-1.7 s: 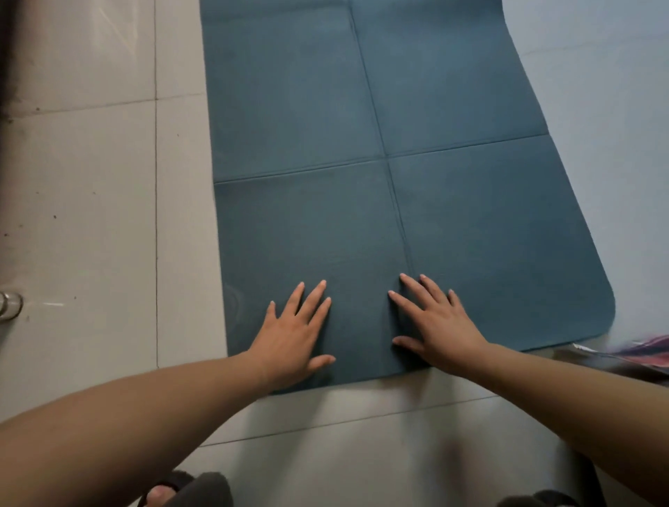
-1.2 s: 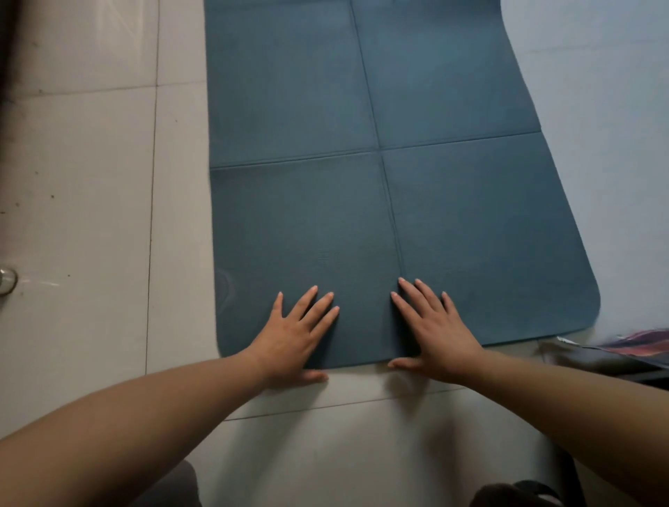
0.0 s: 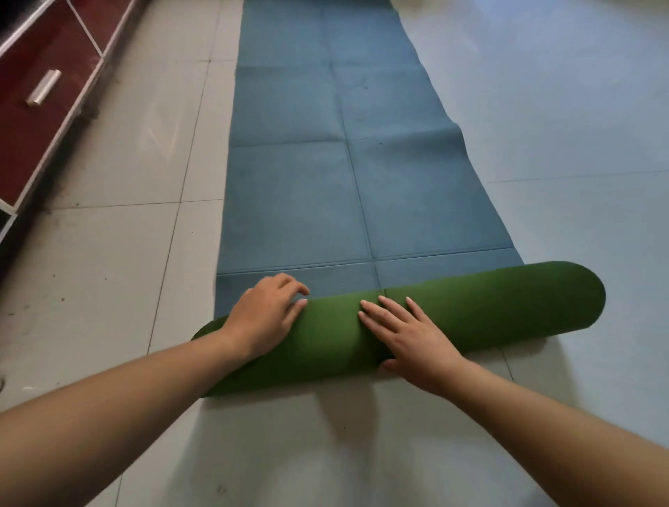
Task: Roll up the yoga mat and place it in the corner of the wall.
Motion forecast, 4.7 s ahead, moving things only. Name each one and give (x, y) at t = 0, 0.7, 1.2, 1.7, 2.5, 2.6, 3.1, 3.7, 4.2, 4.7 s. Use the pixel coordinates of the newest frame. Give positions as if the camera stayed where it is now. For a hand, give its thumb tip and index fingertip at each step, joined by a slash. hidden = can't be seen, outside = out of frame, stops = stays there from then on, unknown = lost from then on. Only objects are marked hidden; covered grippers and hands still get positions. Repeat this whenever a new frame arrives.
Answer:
blue and green yoga mat: (361, 209) (362, 220) (354, 206) (336, 220) (335, 227) (334, 226) (337, 223) (336, 212) stops
left hand: (307, 298)/(305, 293) (317, 367)/(329, 312) (301, 353)/(312, 320) (258, 418)/(274, 381) (285, 391)/(288, 329) (284, 380)/(284, 318) (289, 366)/(292, 323) (287, 325)/(290, 286) (291, 348)/(289, 278) (288, 312)/(294, 277)
right hand: (380, 370)/(359, 308) (416, 379)/(393, 311) (402, 345)/(376, 312) (383, 395)/(355, 369) (362, 342)/(348, 308) (355, 333)/(343, 295) (379, 351)/(381, 330) (368, 368)/(359, 284) (359, 330)/(349, 261) (369, 322)/(356, 270)

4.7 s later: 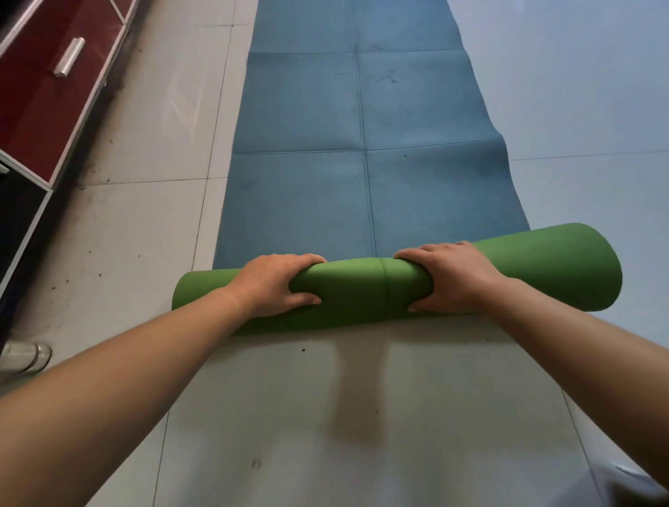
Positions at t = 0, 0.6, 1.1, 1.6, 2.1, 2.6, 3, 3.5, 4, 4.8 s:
blue and green yoga mat: (371, 188) (365, 173) (365, 242) (367, 226) (364, 228) (364, 222) (362, 209) (347, 174) (359, 139) (350, 104)
left hand: (322, 296)/(327, 259) (311, 302)/(324, 281) (298, 382)/(312, 345) (307, 340)/(318, 291) (322, 378)/(326, 284) (319, 391)/(326, 283) (318, 347)/(331, 273) (316, 279)/(328, 245) (333, 255)/(332, 206) (337, 222)/(345, 183)
right hand: (406, 308)/(392, 254) (422, 316)/(407, 282) (425, 386)/(397, 331) (408, 345)/(400, 283) (393, 371)/(392, 279) (386, 368)/(370, 266) (385, 335)/(376, 264) (389, 296)/(389, 240) (392, 284)/(386, 208) (373, 182)/(375, 162)

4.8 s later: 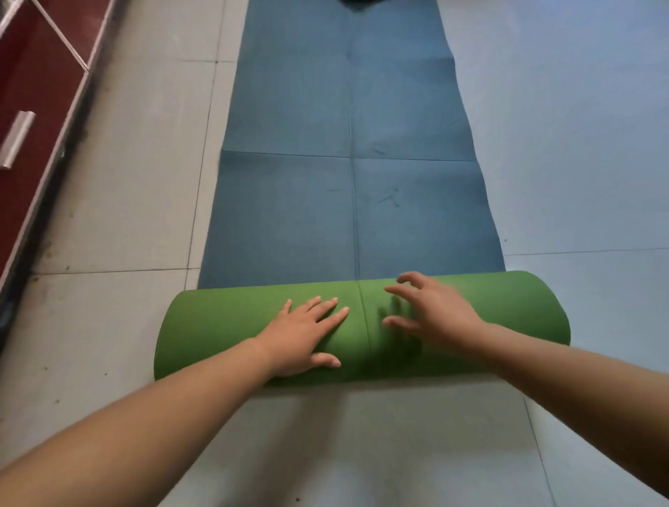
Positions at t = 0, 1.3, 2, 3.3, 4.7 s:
blue and green yoga mat: (355, 220) (366, 173) (376, 130) (360, 86) (382, 77)
left hand: (339, 362)/(347, 305) (329, 270)/(320, 206) (346, 233)/(341, 186) (342, 164)/(339, 124) (358, 124)/(361, 88)
right hand: (381, 321)/(381, 284) (391, 279)/(385, 206) (387, 233)/(381, 181) (375, 170)/(368, 134) (389, 119)/(383, 89)

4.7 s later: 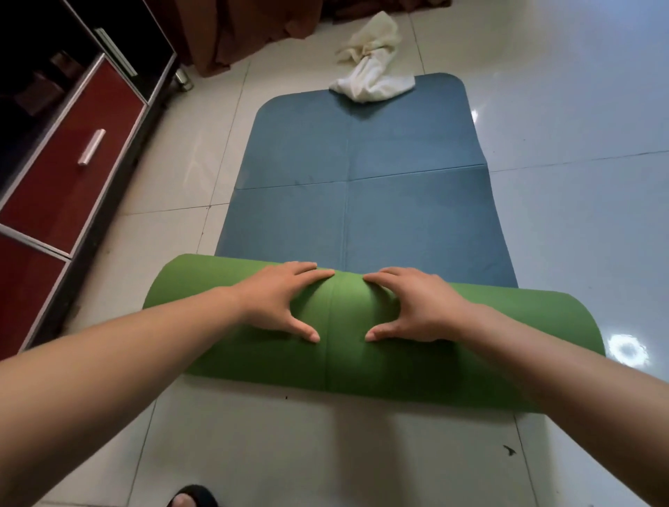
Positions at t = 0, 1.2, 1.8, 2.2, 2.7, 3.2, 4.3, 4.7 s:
blue and green yoga mat: (355, 261) (331, 236) (329, 226) (331, 221) (330, 202) (353, 186) (315, 151) (330, 144)
left hand: (319, 340)/(333, 269) (301, 251)/(306, 234) (304, 311)/(312, 238) (308, 274)/(312, 218) (318, 281)/(320, 214) (323, 245)/(331, 194) (330, 180)/(335, 135) (332, 166)/(337, 134)
right hand: (362, 335)/(361, 271) (375, 327)/(379, 238) (374, 298)/(367, 227) (359, 298)/(368, 223) (363, 255)/(365, 198) (368, 265)/(363, 189) (361, 174)/(361, 135) (359, 187)/(355, 141)

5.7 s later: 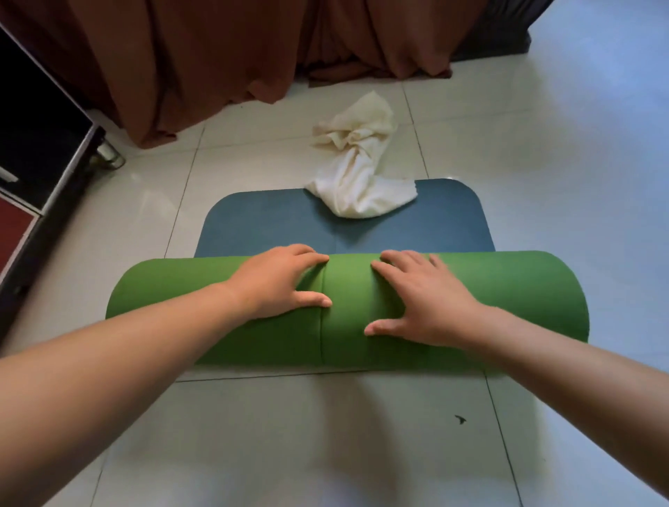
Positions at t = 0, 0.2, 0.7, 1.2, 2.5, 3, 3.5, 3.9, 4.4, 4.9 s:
blue and green yoga mat: (345, 287) (338, 287) (333, 277) (335, 280) (331, 326) (329, 317) (329, 317) (329, 320) (326, 381) (323, 344)
left hand: (333, 302)/(329, 254) (325, 299)/(314, 261) (303, 328)/(317, 238) (307, 328)/(322, 248) (297, 333)/(300, 280) (291, 374)/(302, 272) (290, 386)/(298, 278) (288, 380)/(303, 302) (271, 434)/(302, 338) (284, 358)/(288, 288)
right hand: (363, 333)/(371, 261) (359, 354)/(355, 255) (351, 323)/(355, 239) (367, 336)/(355, 244) (366, 336)/(366, 271) (363, 357)/(355, 267) (377, 374)/(355, 272) (382, 373)/(366, 304) (385, 437)/(364, 346) (367, 334)/(363, 283)

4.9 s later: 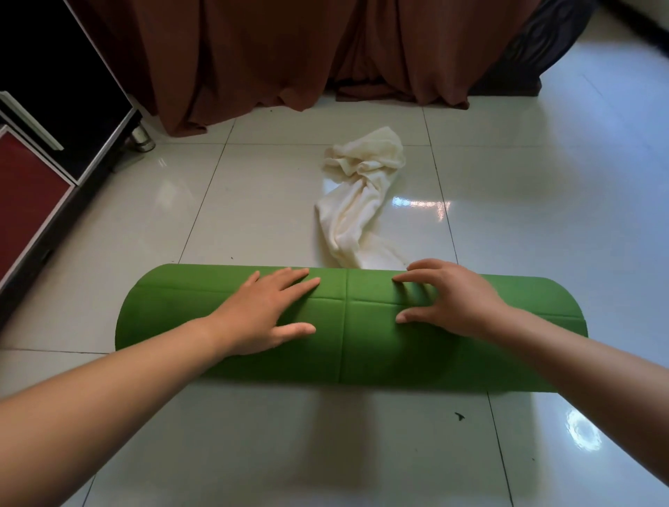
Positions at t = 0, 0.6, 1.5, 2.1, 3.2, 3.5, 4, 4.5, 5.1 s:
blue and green yoga mat: (350, 326) (349, 313) (333, 327) (327, 321) hidden hidden hidden outside hidden
left hand: (318, 333)/(320, 275) (299, 321)/(305, 264) (159, 319)/(149, 279) (157, 309)/(140, 276) unknown
right hand: (392, 320)/(389, 277) (356, 347)/(354, 260) (270, 356)/(265, 265) (268, 350)/(265, 257) unknown

